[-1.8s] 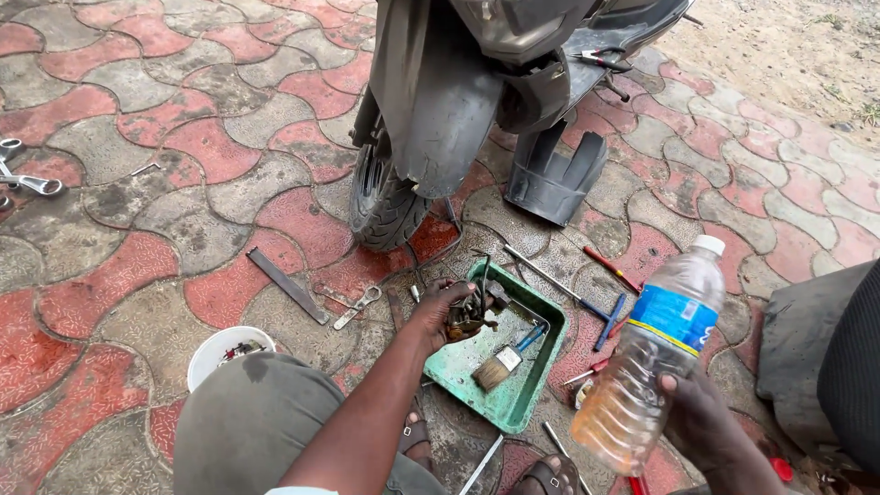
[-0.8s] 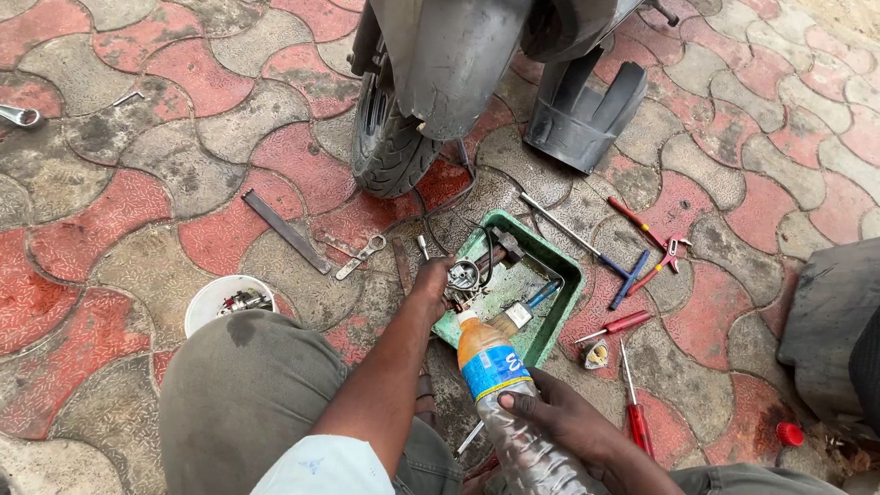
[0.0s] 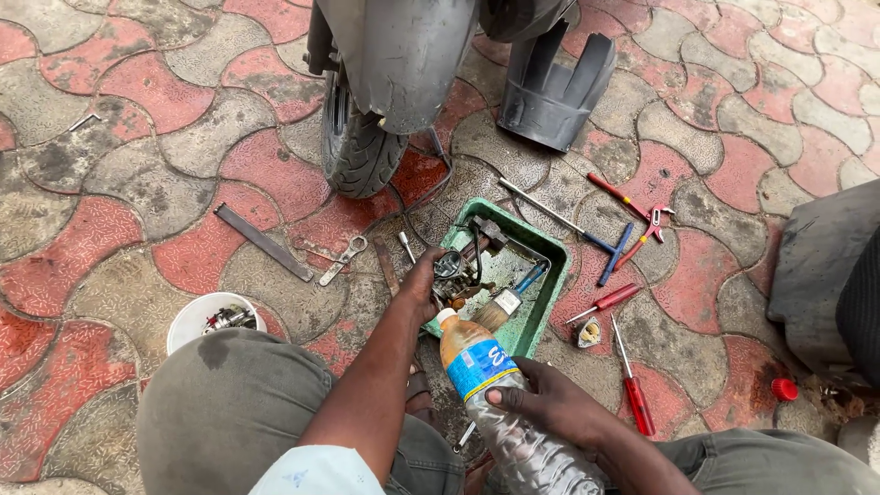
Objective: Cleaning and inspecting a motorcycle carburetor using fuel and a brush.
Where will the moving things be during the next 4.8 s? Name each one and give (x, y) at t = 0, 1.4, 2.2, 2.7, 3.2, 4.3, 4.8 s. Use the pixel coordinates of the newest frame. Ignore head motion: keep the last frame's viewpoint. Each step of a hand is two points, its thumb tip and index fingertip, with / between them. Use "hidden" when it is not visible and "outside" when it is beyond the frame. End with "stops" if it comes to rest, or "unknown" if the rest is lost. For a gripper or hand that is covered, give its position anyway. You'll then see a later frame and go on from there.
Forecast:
metal carburetor: (451, 275) (462, 283) (442, 248) (450, 246) (457, 261) (457, 256) (448, 246)
clear plastic bottle with blue label: (509, 410) (517, 397) (519, 396) (526, 395) (524, 400) (524, 409) (527, 411)
left hand: (443, 247)/(456, 261) (467, 250)/(468, 266) (469, 240)/(428, 238) (473, 241)/(456, 227) (451, 221)/(460, 236) (454, 230)/(460, 233) (440, 216)/(453, 226)
right hand: (497, 382)/(503, 365) (505, 369)/(509, 364) (514, 364)/(512, 354) (524, 358)/(523, 345) (517, 368)/(516, 351) (511, 383)/(512, 358) (511, 386)/(511, 363)

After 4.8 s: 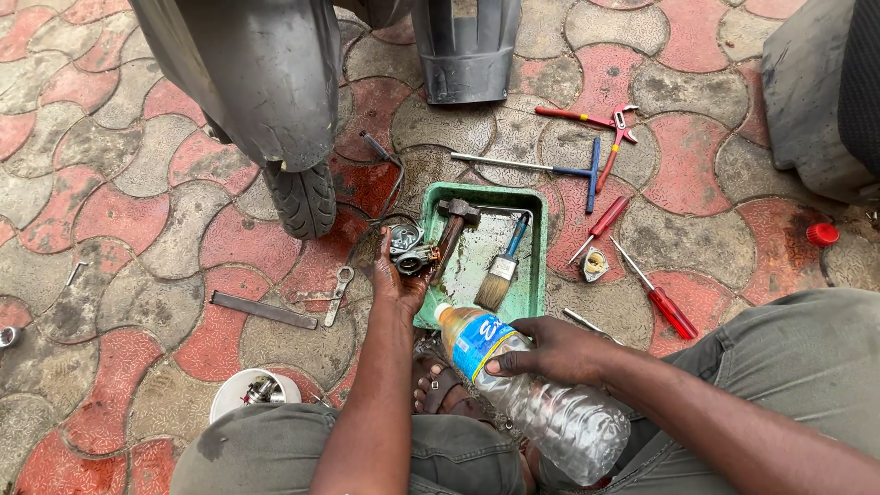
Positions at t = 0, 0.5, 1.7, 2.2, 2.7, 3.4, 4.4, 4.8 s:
metal carburetor: (411, 252) (408, 252) (418, 257) (428, 258) (432, 258) (422, 252) (412, 248) (412, 253)
clear plastic bottle with blue label: (524, 385) (519, 384) (516, 372) (520, 370) (520, 368) (518, 364) (519, 373) (522, 364)
left hand: (389, 229)/(410, 230) (383, 233)/(409, 233) (388, 236)/(415, 241) (404, 232)/(424, 242) (413, 232)/(425, 241) (407, 231)/(420, 241) (381, 226)/(417, 235) (389, 233)/(411, 232)
right hand: (491, 371)/(501, 341) (490, 364)/(503, 334) (489, 354)/(500, 325) (493, 348)/(507, 322) (491, 347)/(508, 321) (491, 345)/(505, 322) (489, 353)/(499, 329) (494, 341)/(502, 318)

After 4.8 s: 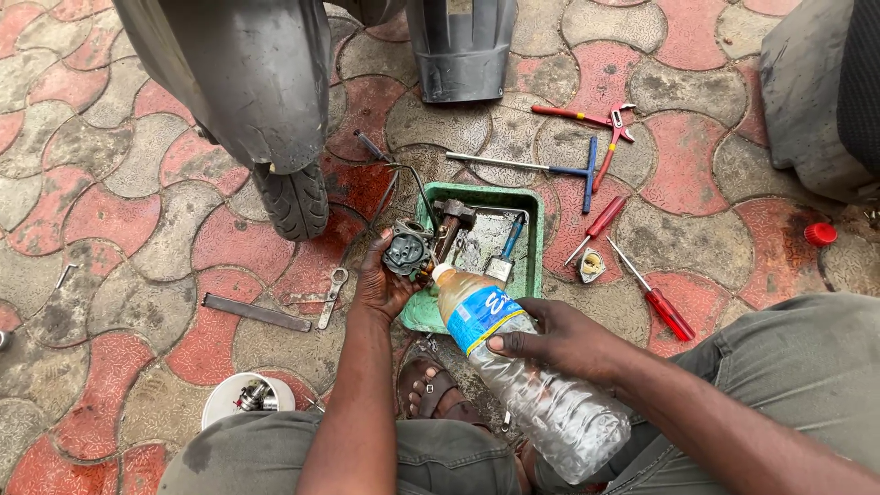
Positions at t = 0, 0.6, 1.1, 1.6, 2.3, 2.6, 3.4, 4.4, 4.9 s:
metal carburetor: (408, 253) (405, 247) (401, 238) (390, 245) (404, 254) (402, 251) (405, 258) (403, 270) (389, 260)
clear plastic bottle with blue label: (520, 366) (517, 369) (512, 380) (513, 375) (510, 381) (507, 386) (515, 372) (517, 386) (515, 379)
left hand: (385, 232)/(408, 232) (388, 234)/(405, 226) (368, 220)/(404, 218) (354, 223)/(390, 227) (413, 230)/(387, 240) (420, 232)/(378, 234) (376, 221)/(421, 240) (379, 265)/(414, 250) (367, 230)/(385, 239)
right hand: (492, 343)/(500, 319) (487, 356)/(494, 330) (485, 360)/(494, 330) (485, 363)/(492, 329) (480, 366)/(491, 342) (478, 367)/(491, 345) (484, 358)/(490, 334) (484, 373)/(477, 354) (487, 361)/(484, 345)

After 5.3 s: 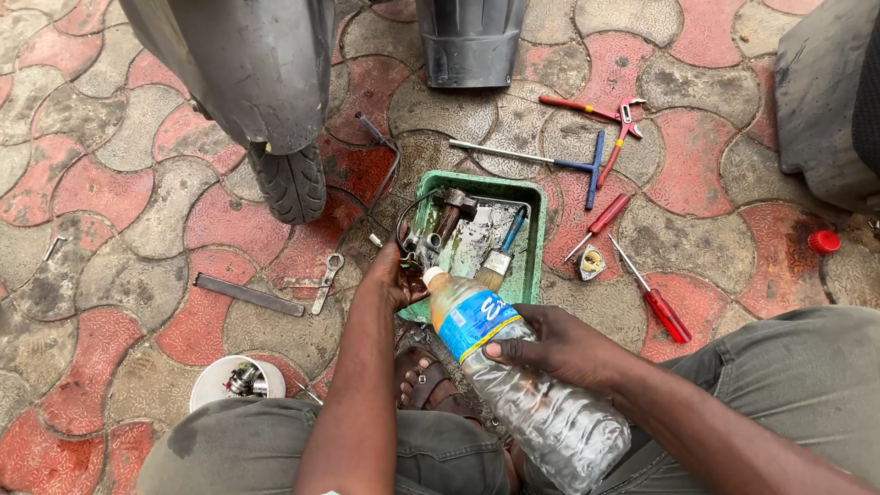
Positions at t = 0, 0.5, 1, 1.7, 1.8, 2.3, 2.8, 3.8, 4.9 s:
metal carburetor: (418, 254) (416, 250) (415, 238) (404, 249) (403, 249) (408, 227) (429, 228) (466, 226) hidden
clear plastic bottle with blue label: (517, 371) (526, 367) (523, 363) (530, 362) (520, 372) (528, 346) (597, 313) (636, 241) (683, 215)
left hand: (399, 218)/(423, 249) (397, 218)/(420, 243) (392, 219)/(428, 226) (377, 234)/(425, 231) (374, 234)/(425, 229) (376, 208)/(418, 215) (454, 261)/(428, 190) (445, 240)/(463, 178) unknown
right hand: (486, 358)/(487, 338) (491, 352)/(492, 335) (493, 349)/(494, 330) (497, 343)/(497, 327) (494, 349)/(495, 329) (500, 340)/(508, 300) (563, 309)/(598, 240) (596, 241)/(672, 174) (654, 233)/(705, 185)

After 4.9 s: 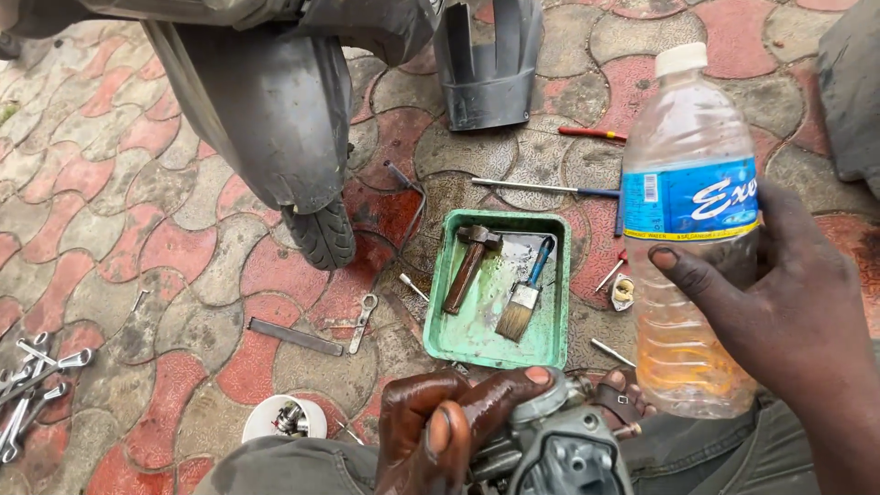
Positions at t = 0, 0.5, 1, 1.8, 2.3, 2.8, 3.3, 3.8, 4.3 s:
clear plastic bottle with blue label: (692, 241) (703, 236) (714, 229) (677, 245) (691, 248) (679, 240) (658, 253) (665, 276) (655, 263)
right hand: (659, 261)/(714, 208) (672, 242)/(709, 191) (707, 237)/(690, 256) (650, 260)/(709, 205) (661, 251)/(699, 202) (651, 259)/(705, 217) (632, 274)/(685, 219) (645, 265)/(679, 214) (630, 271)/(680, 214)

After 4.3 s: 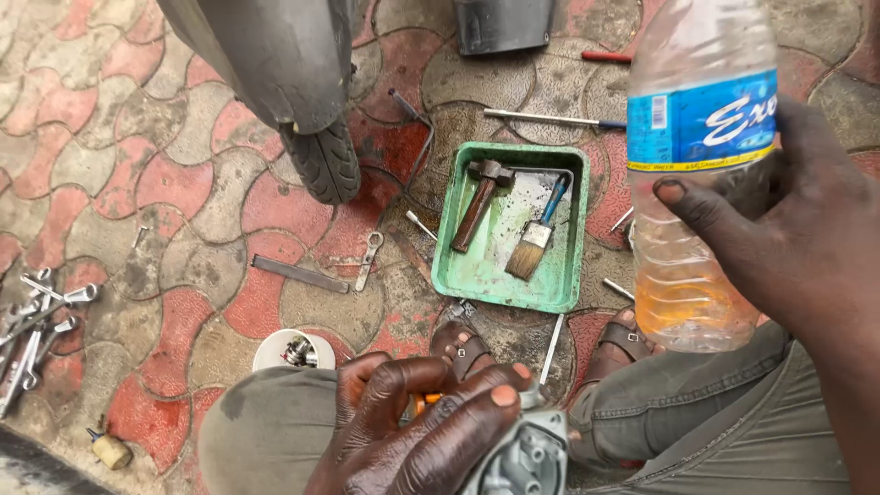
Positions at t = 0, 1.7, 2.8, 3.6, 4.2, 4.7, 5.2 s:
metal carburetor: (523, 454) hidden (439, 230) (443, 235) (457, 229) (452, 230) (444, 231)
clear plastic bottle with blue label: (701, 172) (689, 216) (630, 337) (595, 353) (544, 339) (548, 324) (620, 258)
left hand: (512, 458)/(521, 415) outside (419, 207)/(447, 208) (419, 204)/(470, 212) (442, 194)/(456, 208) (441, 204)/(432, 206) (435, 199)/(437, 215)
right hand: (672, 182)/(737, 114) outside/(424, 467) (595, 332)/(610, 249) (556, 364)/(567, 288) (541, 347)/(546, 305) (534, 311)/(534, 307) (605, 237)/(608, 247)

